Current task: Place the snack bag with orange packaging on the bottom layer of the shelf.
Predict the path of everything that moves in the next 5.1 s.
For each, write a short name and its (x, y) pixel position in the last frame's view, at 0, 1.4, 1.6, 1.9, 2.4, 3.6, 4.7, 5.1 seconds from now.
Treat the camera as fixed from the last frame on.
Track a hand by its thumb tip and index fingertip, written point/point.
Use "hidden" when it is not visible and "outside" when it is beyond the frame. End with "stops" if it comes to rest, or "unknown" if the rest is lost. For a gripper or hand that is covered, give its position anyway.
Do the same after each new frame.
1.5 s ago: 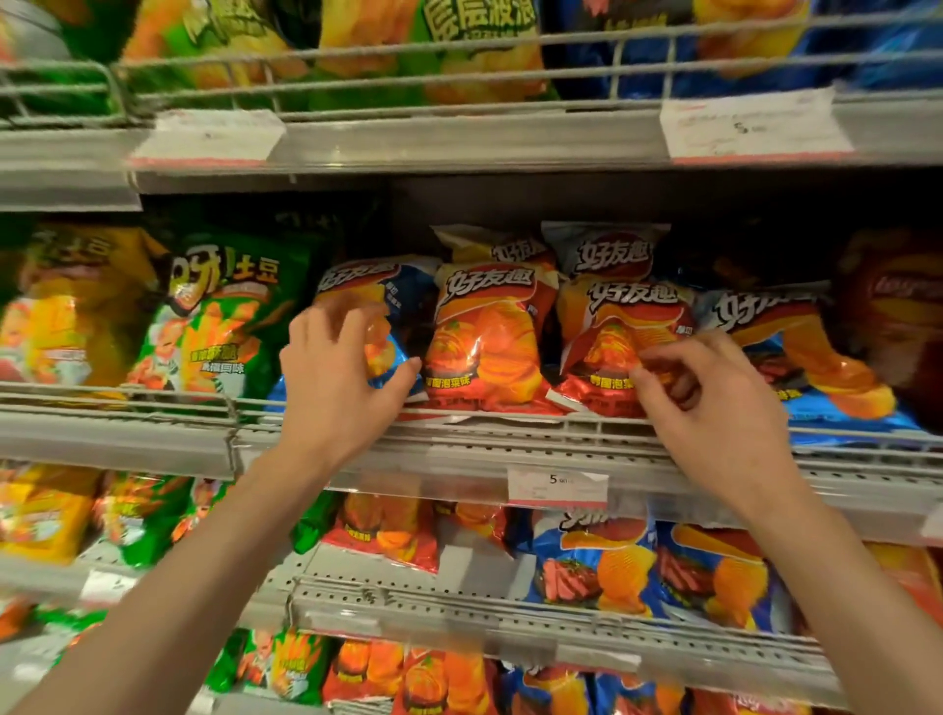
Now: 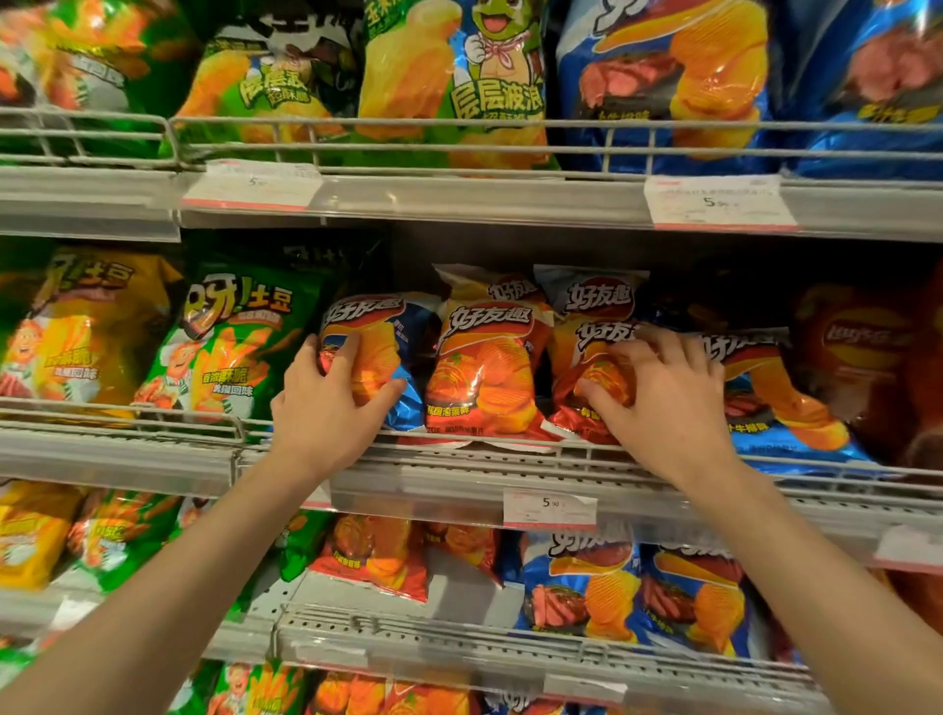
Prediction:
blue ridged chip bag: (374, 358) (379, 359) (380, 346) (411, 331) (532, 355) (737, 369) (649, 348) (622, 369)
red ridged chip bag: (601, 377) (601, 377) (601, 377) (601, 377) (601, 377) (611, 363) (394, 319) (384, 353)
left hand: (401, 374)/(349, 327) (398, 381)/(351, 330) (399, 371)/(349, 321) (427, 361)/(378, 303) (561, 379)/(514, 306) (620, 371)/(588, 346) (341, 331)/(323, 311) (346, 366)/(328, 336)
right hand: (584, 378)/(615, 350) (714, 411)/(726, 375) (709, 406)/(721, 378) (682, 356)/(684, 351) (565, 315)/(551, 333) (802, 348)/(812, 382) (712, 311)/(706, 311) (649, 332)/(705, 300)

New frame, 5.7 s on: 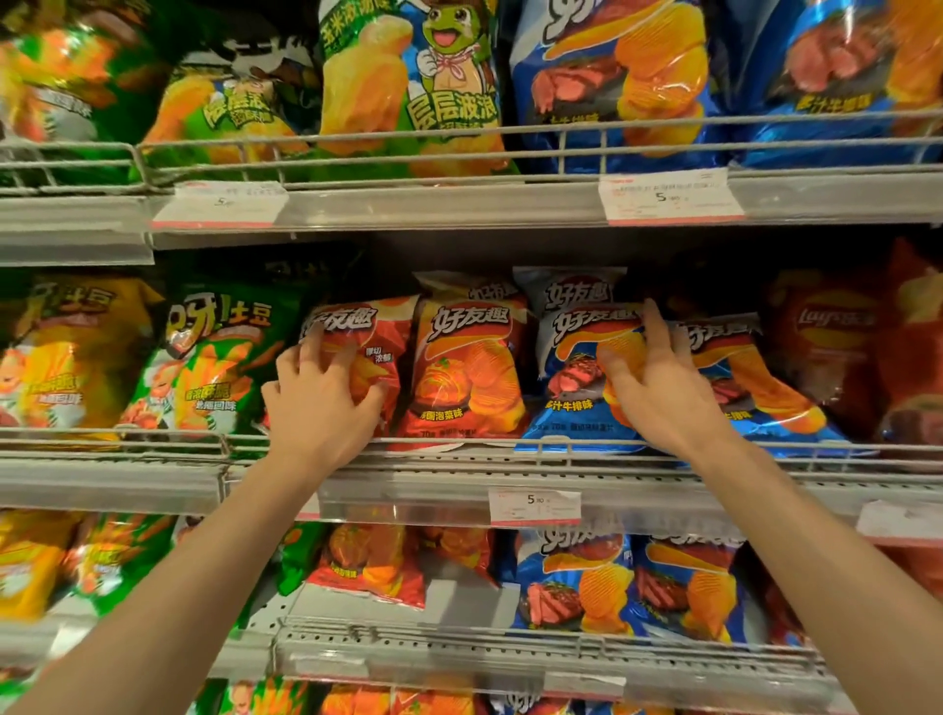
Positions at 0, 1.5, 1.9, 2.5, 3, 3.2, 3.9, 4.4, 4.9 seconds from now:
blue ridged chip bag: (589, 377) (587, 403) stops
red ridged chip bag: (351, 366) (323, 391) stops
left hand: (385, 382)/(356, 348) (505, 390)/(475, 329) (496, 394)/(476, 331) (489, 393)/(486, 335) (476, 381)/(465, 345) (453, 369)/(450, 346) (271, 280)/(306, 255) outside outside
right hand: (601, 348)/(644, 303) (663, 372)/(664, 357) (675, 381)/(687, 352) (581, 401)/(570, 370) (607, 378)/(605, 364) (618, 371)/(614, 365) (728, 375)/(702, 379) (627, 123)/(583, 148) (442, 157)/(422, 196)

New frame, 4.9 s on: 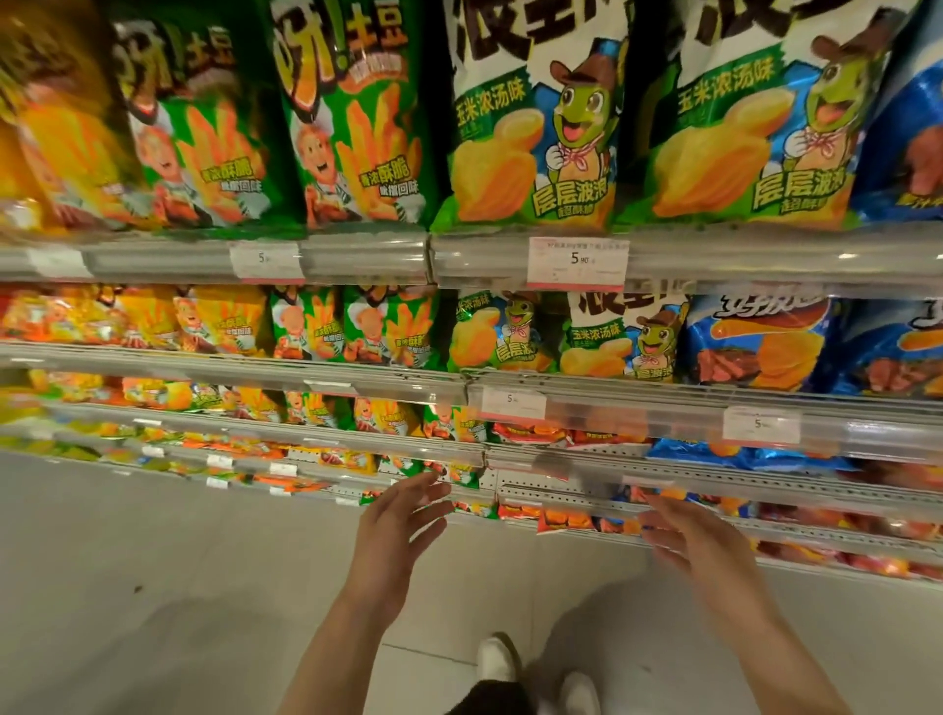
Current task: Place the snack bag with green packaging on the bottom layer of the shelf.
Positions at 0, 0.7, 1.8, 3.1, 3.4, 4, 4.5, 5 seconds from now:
yellow potato stick bag: (386, 417) (386, 417) (386, 417) (386, 417) (382, 413) (392, 416) (363, 433) (311, 431)
left hand: (419, 490)/(437, 478) (260, 443)/(277, 442) (315, 428)/(322, 407) (308, 429)/(315, 400) (310, 429)/(316, 395) (332, 436)/(332, 400) (336, 423)/(345, 413) (293, 447)/(292, 424)
right hand: (658, 503)/(646, 504) (451, 476)/(451, 473) (390, 424)/(410, 417) (385, 401)/(397, 406) (389, 398)/(407, 397) (402, 412)/(412, 415) (378, 447)/(385, 436) (340, 466)/(349, 445)

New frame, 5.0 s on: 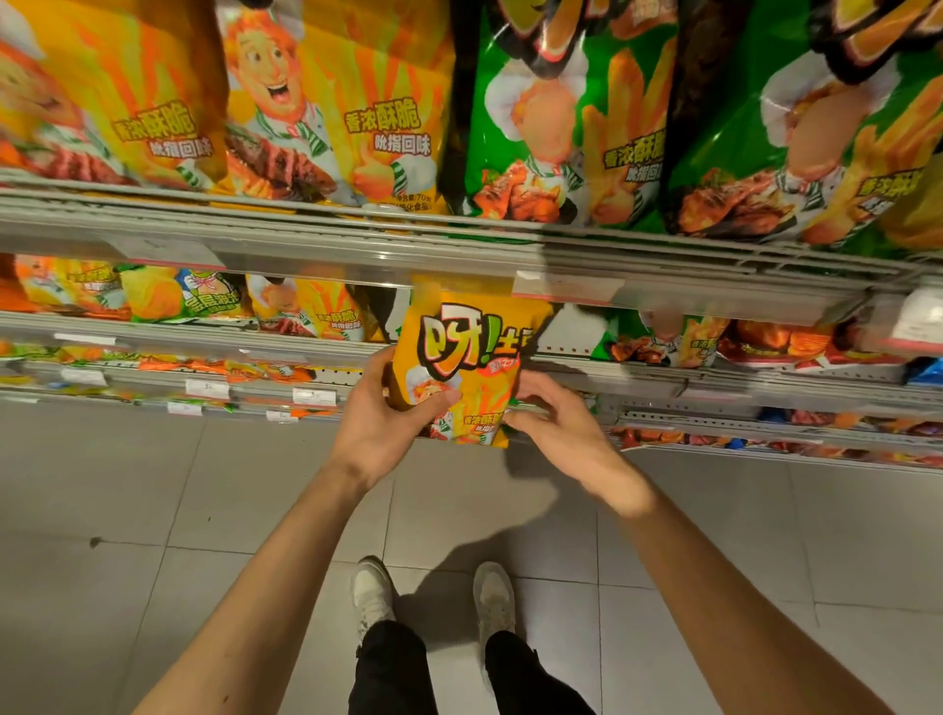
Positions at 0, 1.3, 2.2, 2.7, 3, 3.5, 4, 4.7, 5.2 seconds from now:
yellow potato stick bag: (463, 361) (418, 340) (451, 322) (435, 321) stops
green potato stick bag: (398, 314) (553, 327) (559, 332) stops
left hand: (456, 394)/(420, 348) (419, 349)/(382, 326) (354, 330)/(327, 296) (343, 349)/(329, 292) (351, 347)/(337, 293) (293, 377)/(286, 346) outside outside outside
right hand: (508, 415)/(505, 378) (578, 338)/(590, 337) (476, 343)/(487, 323) (459, 324)/(480, 308) (464, 337)/(478, 310) (549, 388)/(543, 383) (374, 396)/(361, 389) (40, 327)/(44, 333) (18, 255)/(31, 260)

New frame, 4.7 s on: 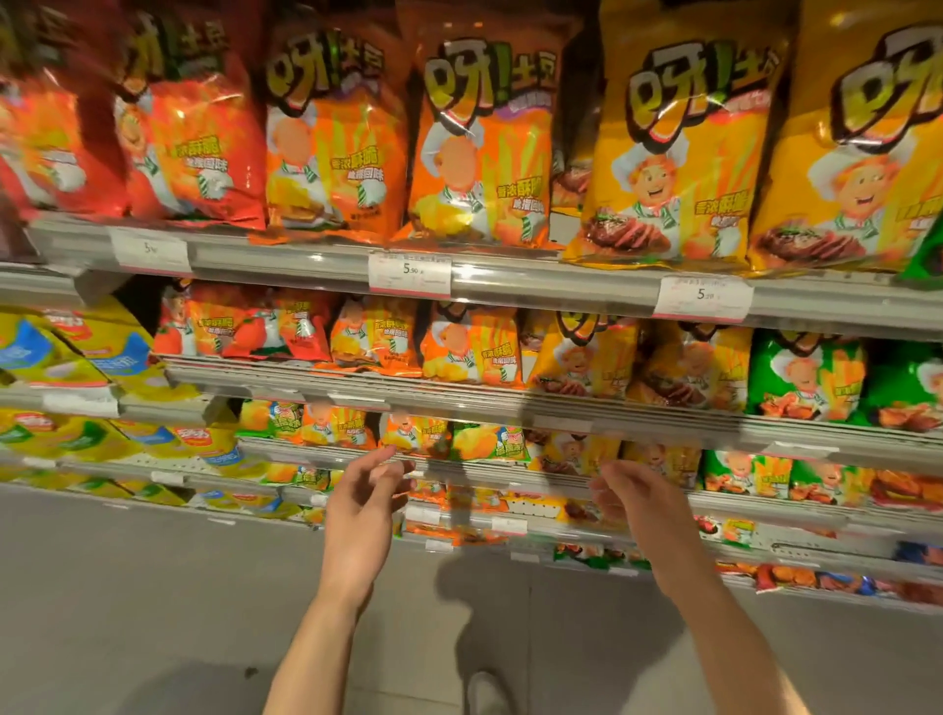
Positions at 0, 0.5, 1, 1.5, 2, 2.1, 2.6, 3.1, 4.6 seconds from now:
green and white corn snack bag: (489, 444) (489, 444) (489, 444) (489, 444) (479, 445) (478, 444) (475, 446) (441, 469) (241, 448)
left hand: (392, 469)/(397, 450) (351, 425)/(357, 410) (355, 408)/(362, 386) (367, 412)/(371, 389) (364, 413)/(370, 389) (362, 413)/(369, 390) (361, 426)/(370, 394) (428, 464)/(417, 437) (239, 459)/(225, 444)
right hand: (606, 468)/(595, 471) (538, 429)/(533, 431) (509, 452)/(496, 452) (499, 436)/(509, 436) (490, 431)/(508, 426) (491, 432)/(507, 422) (493, 434)/(496, 421) (454, 486)/(455, 476) (331, 423)/(351, 418)

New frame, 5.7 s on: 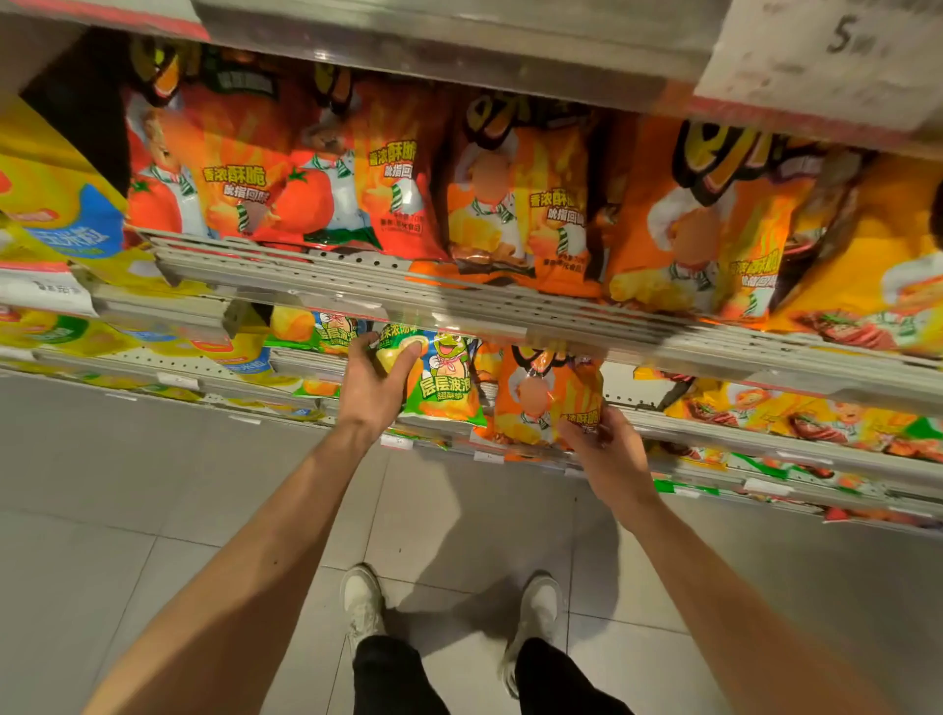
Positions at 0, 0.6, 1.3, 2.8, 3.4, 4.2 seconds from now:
green and white corn snack bag: (430, 372) (419, 368) (427, 351) stops
orange potato stick bag: (545, 395) (534, 395) (529, 399) (627, 381) stops
left hand: (419, 346)/(379, 339) (435, 381)/(395, 340) (414, 351)/(390, 342) (500, 405)/(510, 352) (505, 412)/(510, 360) (510, 410)/(511, 361)
right hand: (558, 422)/(568, 409) (549, 424)/(562, 404) (547, 432)/(556, 414) (639, 382)/(646, 379) (630, 389)/(645, 385) (642, 392)/(653, 378)

